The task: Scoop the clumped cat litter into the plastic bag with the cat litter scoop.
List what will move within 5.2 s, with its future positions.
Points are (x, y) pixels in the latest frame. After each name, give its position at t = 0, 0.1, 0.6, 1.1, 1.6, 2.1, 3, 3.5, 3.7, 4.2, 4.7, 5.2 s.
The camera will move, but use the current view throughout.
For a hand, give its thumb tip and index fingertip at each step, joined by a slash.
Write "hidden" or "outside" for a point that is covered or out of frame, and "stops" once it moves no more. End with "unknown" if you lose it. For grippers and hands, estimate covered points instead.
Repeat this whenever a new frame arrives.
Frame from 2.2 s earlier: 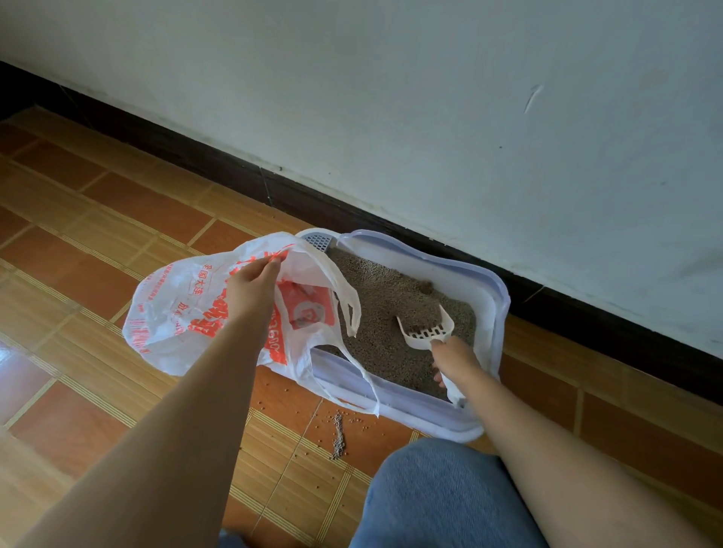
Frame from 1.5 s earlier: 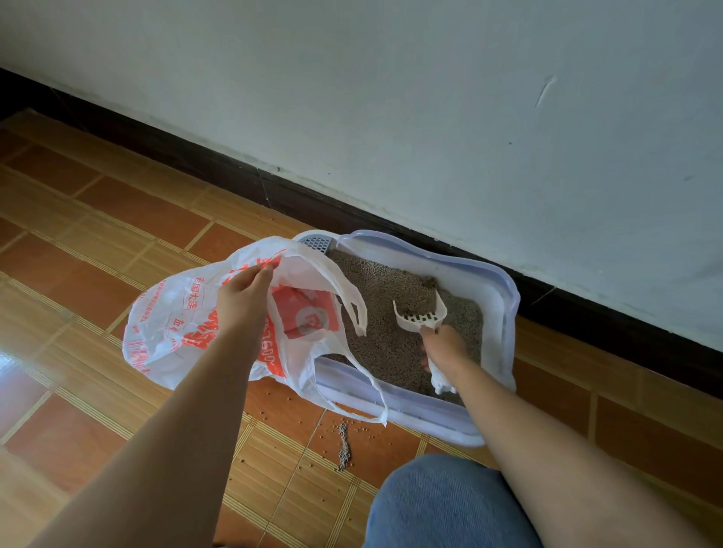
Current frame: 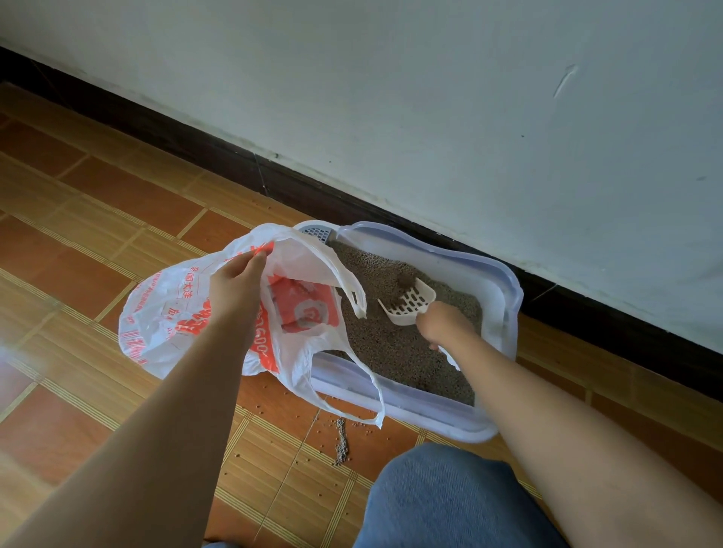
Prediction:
white slotted litter scoop: (418, 312) (411, 309) (409, 309) (419, 320) (415, 311) (450, 340) (455, 358) (445, 371) (434, 370) (431, 338) (439, 327) (424, 317)
right hand: (430, 319)/(428, 327) (419, 315)/(420, 326) (411, 315)/(409, 331) (430, 327)/(433, 335) (424, 318)/(428, 328) (468, 337)/(468, 336) (477, 360)/(476, 355) (462, 377)/(468, 380) (450, 376)/(452, 364) (439, 346)/(443, 343) (442, 340)/(437, 351) (422, 324)/(419, 333)

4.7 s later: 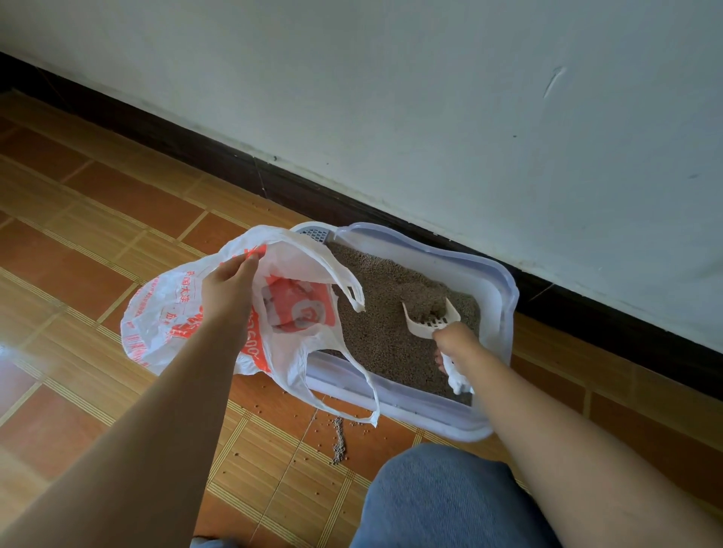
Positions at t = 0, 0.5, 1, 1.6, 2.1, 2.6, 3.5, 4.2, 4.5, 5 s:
white plastic bag with red print: (242, 308) (243, 308) (240, 310) (235, 315) (236, 316) (236, 314) (213, 313) (208, 316) (210, 317) (214, 316)
white slotted litter scoop: (436, 327) (421, 317) (411, 304) (407, 294) (413, 302) (398, 307) (264, 297) (246, 291) (250, 289) (295, 294)
left hand: (255, 247)/(261, 248) (252, 246)/(260, 247) (248, 243)/(252, 245) (228, 243)/(237, 243) (228, 248)/(240, 246) (230, 238)/(239, 240) (191, 246)/(204, 247) (175, 240)/(189, 243) (180, 236)/(189, 241) (183, 238)/(194, 242)
right hand: (439, 340)/(434, 351) (419, 323)/(416, 332) (413, 319)/(413, 322) (403, 302)/(408, 310) (409, 312)/(414, 320) (402, 315)/(407, 326) (300, 300)/(311, 304) (302, 291)/(296, 273) (307, 293)/(302, 274) (343, 300)/(339, 280)

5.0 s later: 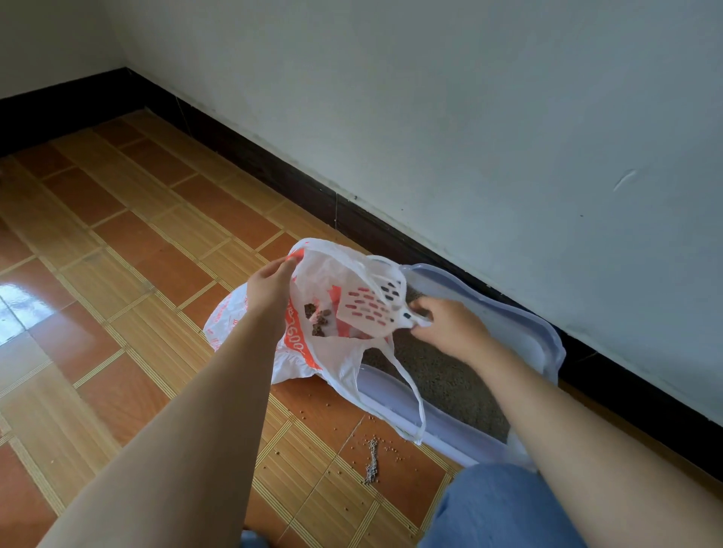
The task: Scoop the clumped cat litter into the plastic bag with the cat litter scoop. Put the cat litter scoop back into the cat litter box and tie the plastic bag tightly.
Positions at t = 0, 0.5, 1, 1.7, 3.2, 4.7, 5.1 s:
white plastic bag with red print: (305, 319) (300, 316) (282, 307) (244, 291) (230, 286) (216, 304) (210, 306)
white slotted litter scoop: (384, 312) (455, 318) (416, 299) (370, 286) (324, 297) stops
left hand: (299, 251)/(301, 255) (283, 247)/(282, 254) (214, 234)/(217, 237) (172, 230)/(177, 228) (196, 229)/(198, 233) (233, 200)/(232, 217) (172, 165)/(182, 186)
right hand: (411, 326)/(407, 309) (472, 337)/(465, 328) (420, 313)/(415, 320) (371, 299)/(372, 305) (294, 270)/(284, 235) (306, 227)/(296, 218) (334, 276)/(342, 279)

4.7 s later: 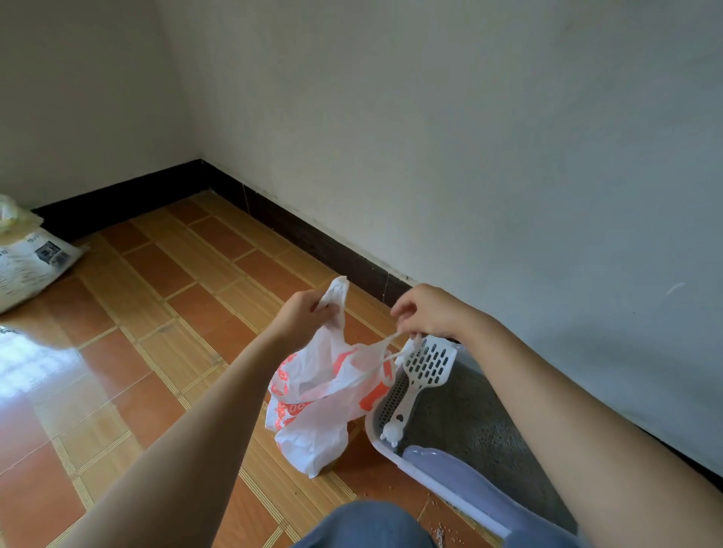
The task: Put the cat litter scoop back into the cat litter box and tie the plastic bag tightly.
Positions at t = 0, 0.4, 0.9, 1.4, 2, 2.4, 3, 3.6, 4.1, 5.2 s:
white plastic bag with red print: (321, 395) (319, 400) (326, 381) (321, 381) (316, 387) (315, 387) (307, 386) (316, 387) (317, 373) (308, 398)
left hand: (336, 302)/(334, 317) (293, 275)/(299, 293) (282, 278)/(288, 283) (310, 291)/(319, 306) (339, 295)/(342, 320) (314, 288)/(323, 315) (297, 320)/(307, 309) (315, 315)/(312, 301) (275, 305)/(280, 320) (196, 375)/(205, 375)
right hand: (400, 327)/(386, 316) (425, 373)/(429, 374) (408, 281)/(402, 296) (345, 281)/(351, 275) (330, 279)/(331, 277) (327, 308)/(330, 306) (315, 332)/(320, 335) (321, 295)/(318, 315) (358, 301)/(353, 312) (408, 342)/(406, 346)

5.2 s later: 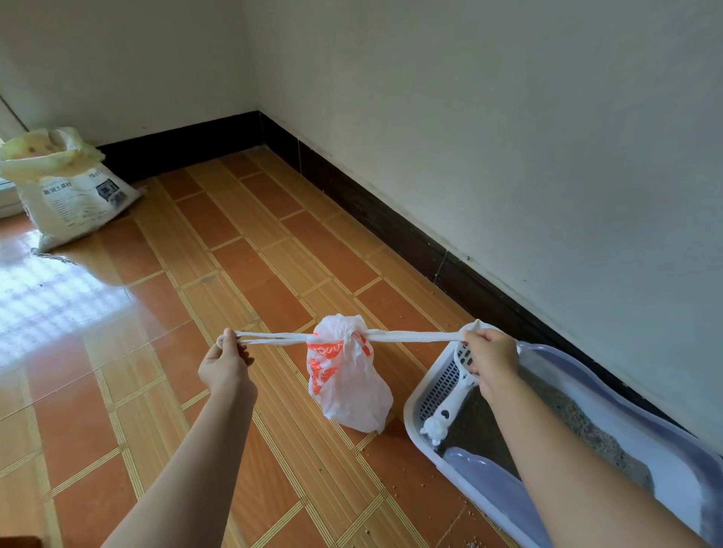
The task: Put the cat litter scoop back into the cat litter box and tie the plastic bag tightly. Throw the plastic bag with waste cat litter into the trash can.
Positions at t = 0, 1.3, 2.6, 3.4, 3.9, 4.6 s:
white plastic bag with red print: (347, 375) (365, 359) outside hidden hidden hidden
left hand: (231, 330)/(240, 332) (380, 336)/(367, 282) unknown
right hand: (469, 330)/(464, 334) (398, 338)/(394, 328) outside unknown

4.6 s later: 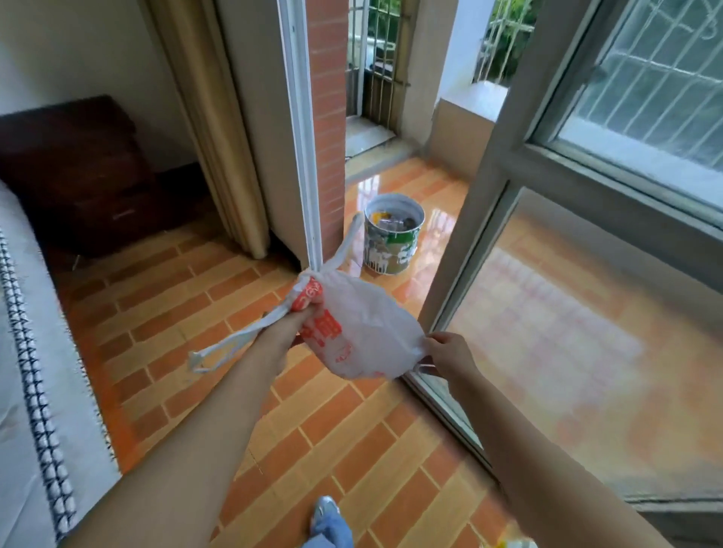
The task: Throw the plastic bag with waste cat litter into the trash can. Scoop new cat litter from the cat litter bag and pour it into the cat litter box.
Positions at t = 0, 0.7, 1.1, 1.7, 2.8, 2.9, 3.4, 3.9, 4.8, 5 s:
white plastic bag with red print: (358, 324) (356, 193) (376, 177) (396, 185) (392, 215) stops
left hand: (324, 297)/(319, 288) (343, 149)/(339, 151) (366, 137)/(363, 141) (386, 156)/(386, 159) (378, 197)/(379, 196) (374, 197)/(374, 198) (397, 147)/(402, 145) (378, 131)/(387, 130) (377, 195)/(398, 198) (370, 230)/(394, 236)
right hand: (422, 345)/(413, 349) (396, 201)/(391, 197) (405, 184)/(404, 181) (415, 186)/(409, 183) (407, 212)/(403, 213) (411, 204)/(412, 206) (436, 163)/(440, 165) (415, 147)/(424, 145) (360, 230)/(379, 244) (317, 280)/(337, 303)

